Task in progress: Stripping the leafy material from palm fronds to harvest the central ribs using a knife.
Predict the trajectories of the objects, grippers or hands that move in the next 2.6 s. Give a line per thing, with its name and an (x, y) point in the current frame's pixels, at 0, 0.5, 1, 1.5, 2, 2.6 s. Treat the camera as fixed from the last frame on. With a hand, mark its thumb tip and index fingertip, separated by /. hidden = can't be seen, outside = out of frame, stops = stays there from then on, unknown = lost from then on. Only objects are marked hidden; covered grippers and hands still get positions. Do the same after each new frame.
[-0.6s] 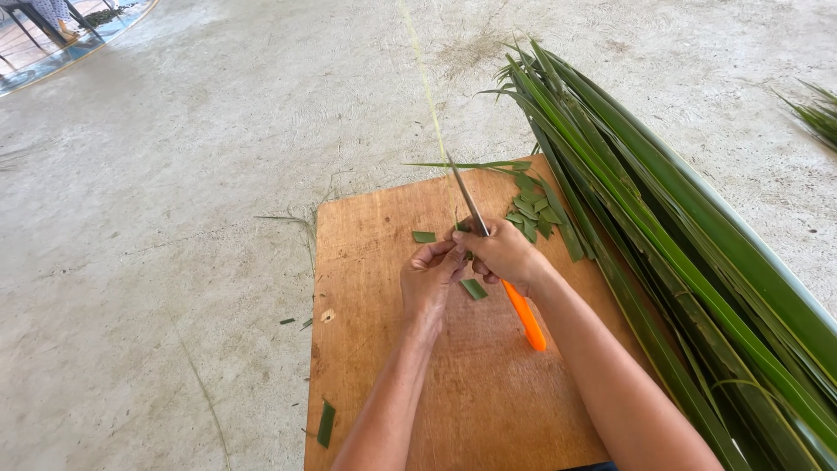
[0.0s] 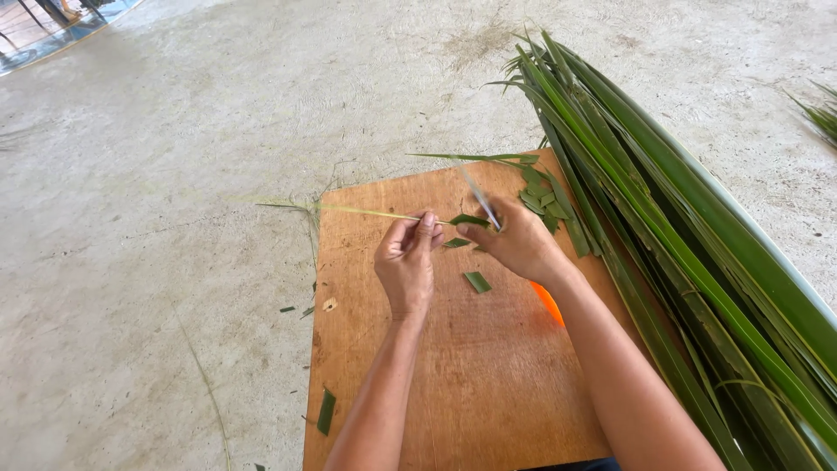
knife with orange handle: (513, 251) (484, 256) (485, 272) (535, 256) (543, 248) (569, 210)
thin yellow-green palm rib: (268, 201) (225, 291) (229, 292) (252, 264) (413, 168) hidden
small green leaf piece: (468, 220) (463, 212) (466, 210) (487, 203) (509, 196) (509, 196)
left hand: (429, 220)/(430, 213) (432, 221)/(434, 213) (434, 222)/(434, 218) (401, 210)/(401, 208) (422, 247)/(421, 241) (385, 399)/(366, 392)
right hand: (459, 230)/(478, 201) (454, 229)/(466, 235) (450, 221)/(448, 238) (508, 202)/(524, 206) (527, 184)/(534, 202) (578, 138)/(555, 159)

